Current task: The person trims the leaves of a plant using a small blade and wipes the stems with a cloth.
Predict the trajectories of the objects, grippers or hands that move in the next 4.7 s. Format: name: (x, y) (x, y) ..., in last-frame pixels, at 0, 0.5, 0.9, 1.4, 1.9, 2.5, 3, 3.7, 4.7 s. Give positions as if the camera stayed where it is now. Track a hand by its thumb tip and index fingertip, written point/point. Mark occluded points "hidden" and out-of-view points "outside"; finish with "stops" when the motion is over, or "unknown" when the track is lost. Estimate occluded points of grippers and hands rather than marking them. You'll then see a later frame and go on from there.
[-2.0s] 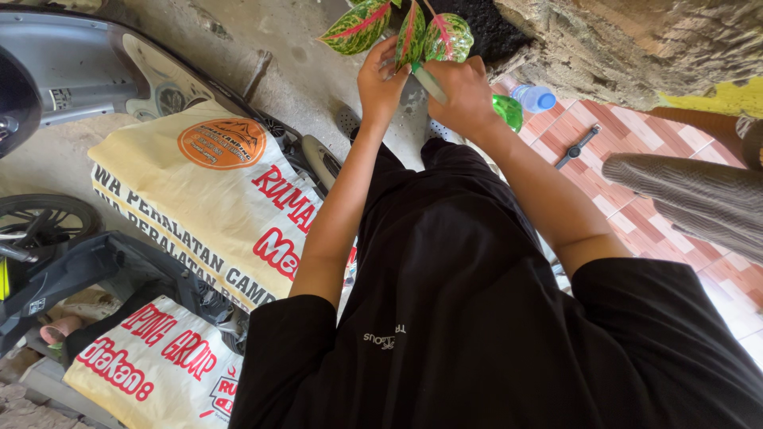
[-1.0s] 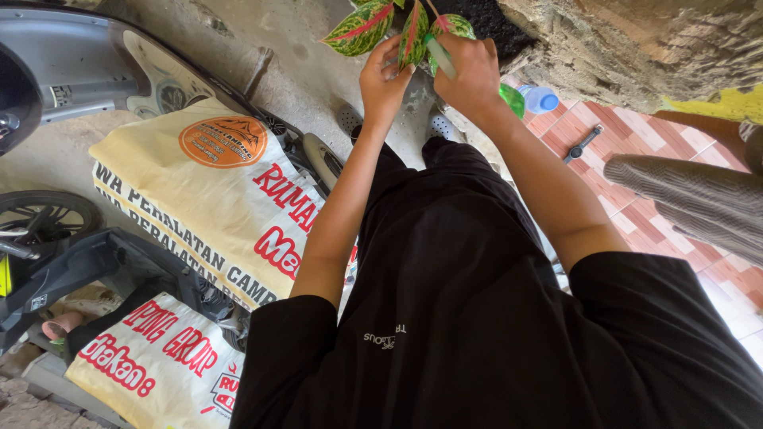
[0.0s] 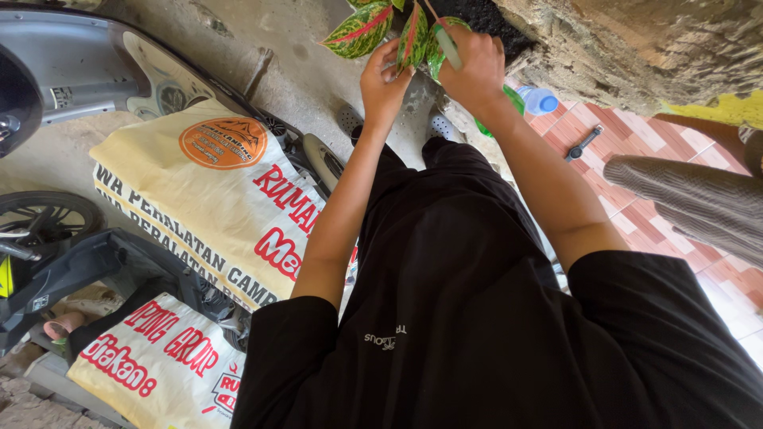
green spray bottle: (451, 50) (457, 30) (470, 31) (493, 48) (503, 65) (518, 75) (523, 81) (497, 91) (466, 98)
left hand: (412, 67)/(400, 39) (411, 68)/(399, 41) (414, 69)/(401, 44) (417, 73)/(400, 47) (419, 72)/(403, 58) (457, 80)/(460, 61) (458, 80)/(459, 62) (426, 72)/(431, 50) (440, 68)/(433, 58)
right hand: (455, 54)/(444, 39) (456, 39)/(449, 28) (471, 38)/(463, 33) (493, 53)/(484, 48) (503, 71)/(494, 63) (517, 78)/(513, 68) (523, 89)/(515, 79) (495, 93)/(493, 81) (465, 98)/(460, 86)

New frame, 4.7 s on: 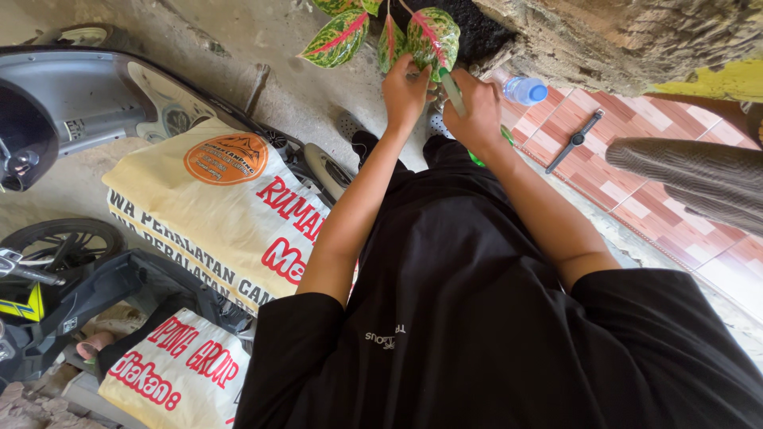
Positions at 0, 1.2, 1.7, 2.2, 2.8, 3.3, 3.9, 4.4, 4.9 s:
green spray bottle: (454, 95) (447, 57) (449, 46) (459, 41) (472, 57) (477, 73) (474, 72) (464, 80) (467, 80)
left hand: (430, 67)/(422, 58) (435, 66)/(416, 43) (436, 69)/(417, 44) (434, 69)/(416, 45) (434, 69)/(416, 44) (437, 56)/(421, 36) (444, 43)/(440, 44) (442, 40)/(445, 47) (439, 37)/(446, 46)
right hand: (454, 95)/(448, 85) (443, 62)/(436, 58) (449, 49)/(438, 47) (461, 47)/(450, 42) (473, 67)/(462, 61) (476, 78)/(468, 74) (472, 74)/(465, 65) (466, 84)/(458, 73) (467, 84)/(462, 73)

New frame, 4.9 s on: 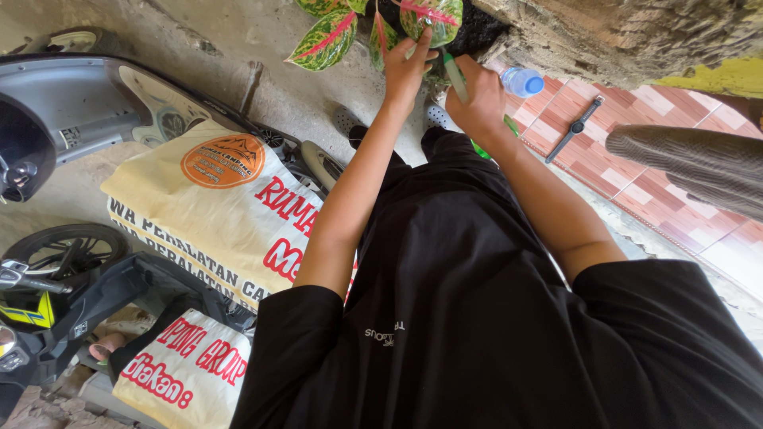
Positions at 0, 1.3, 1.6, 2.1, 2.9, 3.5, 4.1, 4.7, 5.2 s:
green spray bottle: (457, 79) (428, 81) (407, 89) (375, 99) (357, 109) (349, 110) (360, 104) (371, 101) (382, 95)
left hand: (427, 34)/(435, 43) (377, 57)/(359, 58) (341, 66)/(322, 58) (314, 59)/(319, 49) (310, 59)/(322, 51) (307, 58)/(327, 60) (325, 63)/(323, 52) (337, 56)/(339, 51) (340, 56)/(341, 49)
right hand: (457, 83)/(452, 72) (422, 81)/(415, 77) (400, 85)/(392, 83) (371, 98)/(363, 94) (355, 106)/(346, 98) (353, 111)/(342, 103) (363, 105)/(351, 95) (372, 105)/(365, 95) (384, 100)/(374, 89)

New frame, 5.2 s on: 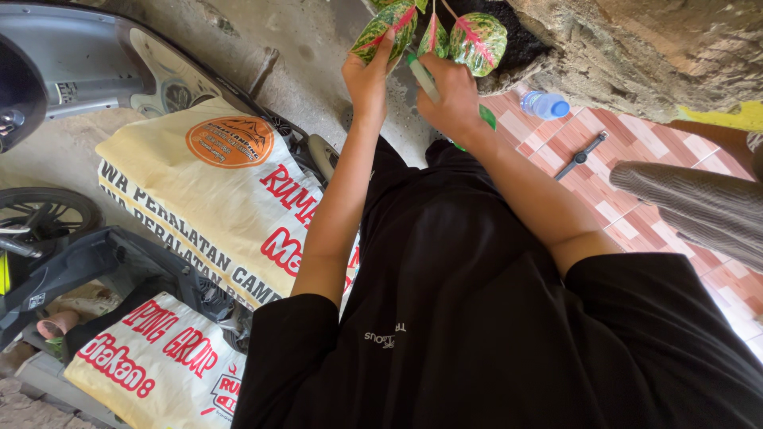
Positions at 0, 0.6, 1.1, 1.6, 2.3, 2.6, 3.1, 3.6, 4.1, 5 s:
green spray bottle: (426, 80) (435, 71) (445, 62) (441, 55) (430, 43) (422, 40) (417, 33) (424, 30) (436, 41) (465, 79)
left hand: (388, 37)/(388, 31) (389, 39)/(391, 33) (385, 48)/(387, 48) (340, 5)/outside outside outside outside outside outside (358, 70)/(352, 63)
right hand: (427, 86)/(419, 73) (435, 71)/(429, 63) (440, 63)/(433, 55) (435, 56)/(432, 46) (430, 45)/(426, 20) (424, 48)/(417, 31) (418, 37)/(413, 20) (424, 35)/(420, 20) (433, 49)/(427, 38) (463, 81)/(455, 68)

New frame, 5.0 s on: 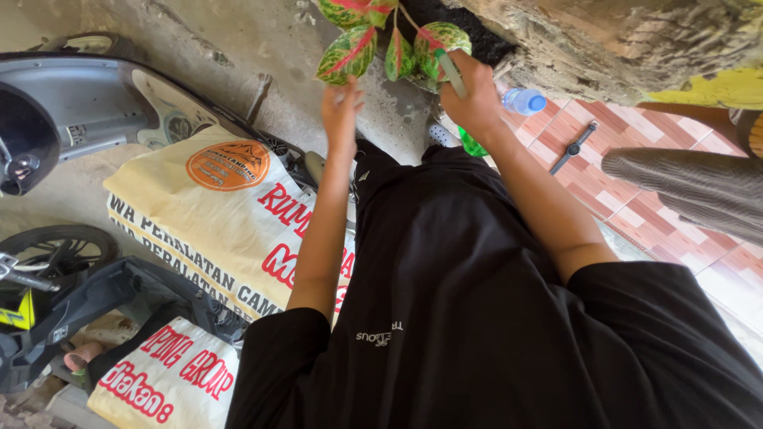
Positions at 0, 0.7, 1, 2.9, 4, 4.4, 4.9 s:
green spray bottle: (453, 75) (493, 91) (500, 91) (420, 44) (505, 68) (481, 68) (447, 42)
left hand: (351, 79)/(346, 73) (427, 69)/(480, 28) (430, 42)/(448, 12) (364, 7)/(360, 14) (443, 34)/(442, 27) (406, 29)/(406, 25) (418, 41)/(428, 20)
right hand: (452, 77)/(442, 66) (492, 94)/(488, 84) (498, 96)/(497, 85) (410, 46)/(405, 31) (500, 76)/(488, 60) (477, 72)/(461, 60) (448, 49)/(430, 35)

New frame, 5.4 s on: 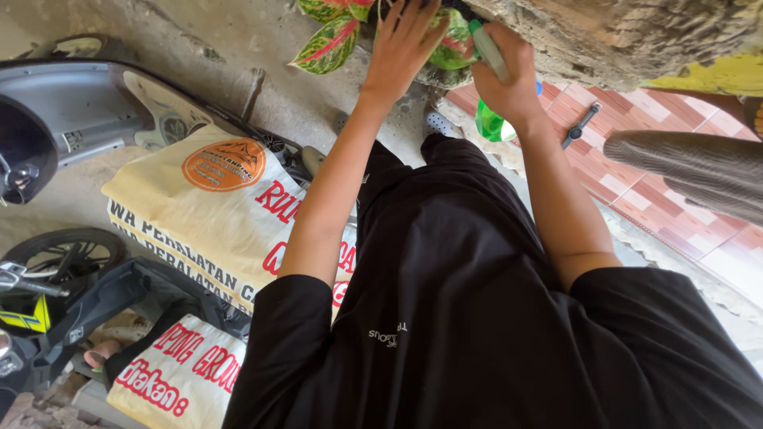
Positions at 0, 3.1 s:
green spray bottle: (490, 52) (395, 22)
left hand: (420, 42)/(446, 15) outside/(351, 9)
right hand: (485, 60)/(474, 47) (378, 16)/(384, 10)

